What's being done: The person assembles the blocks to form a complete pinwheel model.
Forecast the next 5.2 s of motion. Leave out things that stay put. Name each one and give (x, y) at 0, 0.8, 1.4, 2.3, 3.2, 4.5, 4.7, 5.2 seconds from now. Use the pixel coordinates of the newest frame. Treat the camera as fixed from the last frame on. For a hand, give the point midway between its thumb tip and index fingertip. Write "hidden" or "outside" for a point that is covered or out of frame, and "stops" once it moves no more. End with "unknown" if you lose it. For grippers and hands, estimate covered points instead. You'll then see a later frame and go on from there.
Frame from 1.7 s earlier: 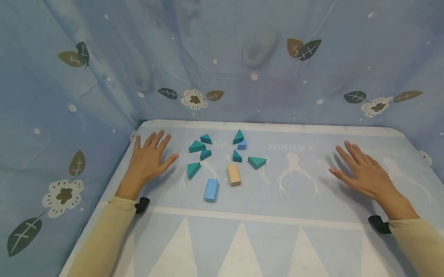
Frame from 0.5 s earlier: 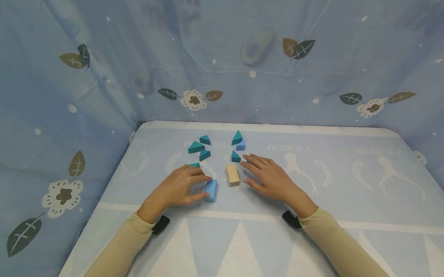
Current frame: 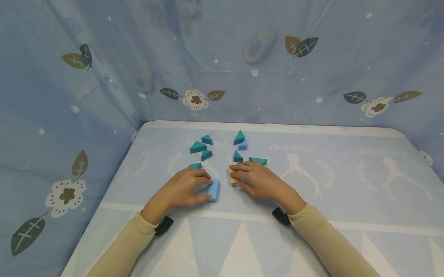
light blue rectangular block: (214, 190) (219, 184) (221, 184) (226, 187) (230, 186) stops
natural wood rectangular block: (234, 175) (234, 173) (233, 170) (232, 167) stops
left hand: (209, 192) (215, 187) (216, 187) (221, 190) (226, 189) stops
right hand: (232, 179) (231, 177) (231, 174) (232, 172) (233, 171) (235, 171) (235, 171) (235, 168)

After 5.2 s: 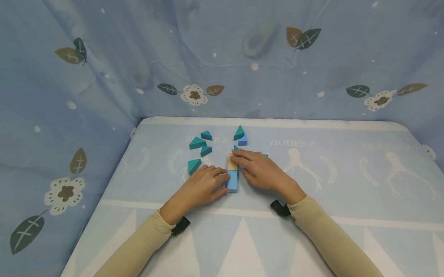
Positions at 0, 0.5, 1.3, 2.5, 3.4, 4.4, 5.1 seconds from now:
right hand: (235, 164) (238, 152) (234, 157) (230, 156) stops

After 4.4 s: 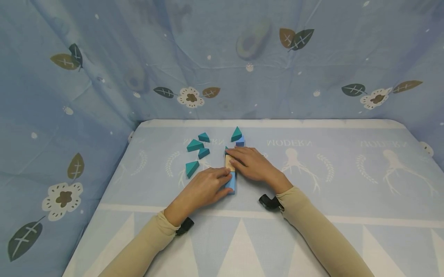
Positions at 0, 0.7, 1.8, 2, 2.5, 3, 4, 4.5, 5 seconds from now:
small light blue triangular block: (240, 142) (240, 142) (240, 142) (240, 142) (240, 142) (240, 143) (247, 136) stops
right hand: (226, 157) (226, 157) (227, 157) (227, 157) (239, 146) (242, 145) (244, 139) (251, 155) (249, 163)

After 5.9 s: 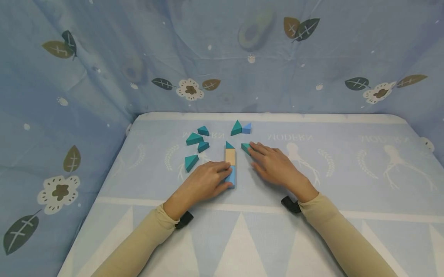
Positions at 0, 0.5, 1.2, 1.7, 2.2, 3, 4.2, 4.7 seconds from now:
large teal triangular block: (247, 148) (242, 144) (237, 141) (236, 141) (234, 142) stops
right hand: (248, 157) (242, 150) (237, 147) (235, 146) (234, 146) (232, 148) (229, 151) (229, 151)

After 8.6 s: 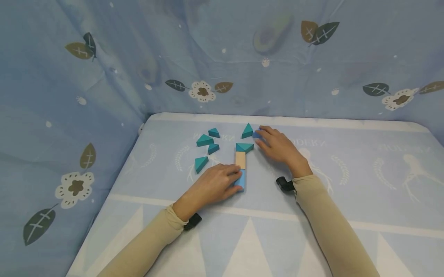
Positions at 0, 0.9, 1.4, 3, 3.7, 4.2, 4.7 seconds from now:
small light blue triangular block: (257, 134) (253, 139) (250, 141) (245, 141) stops
right hand: (254, 137) (251, 141) (247, 143) (240, 147) stops

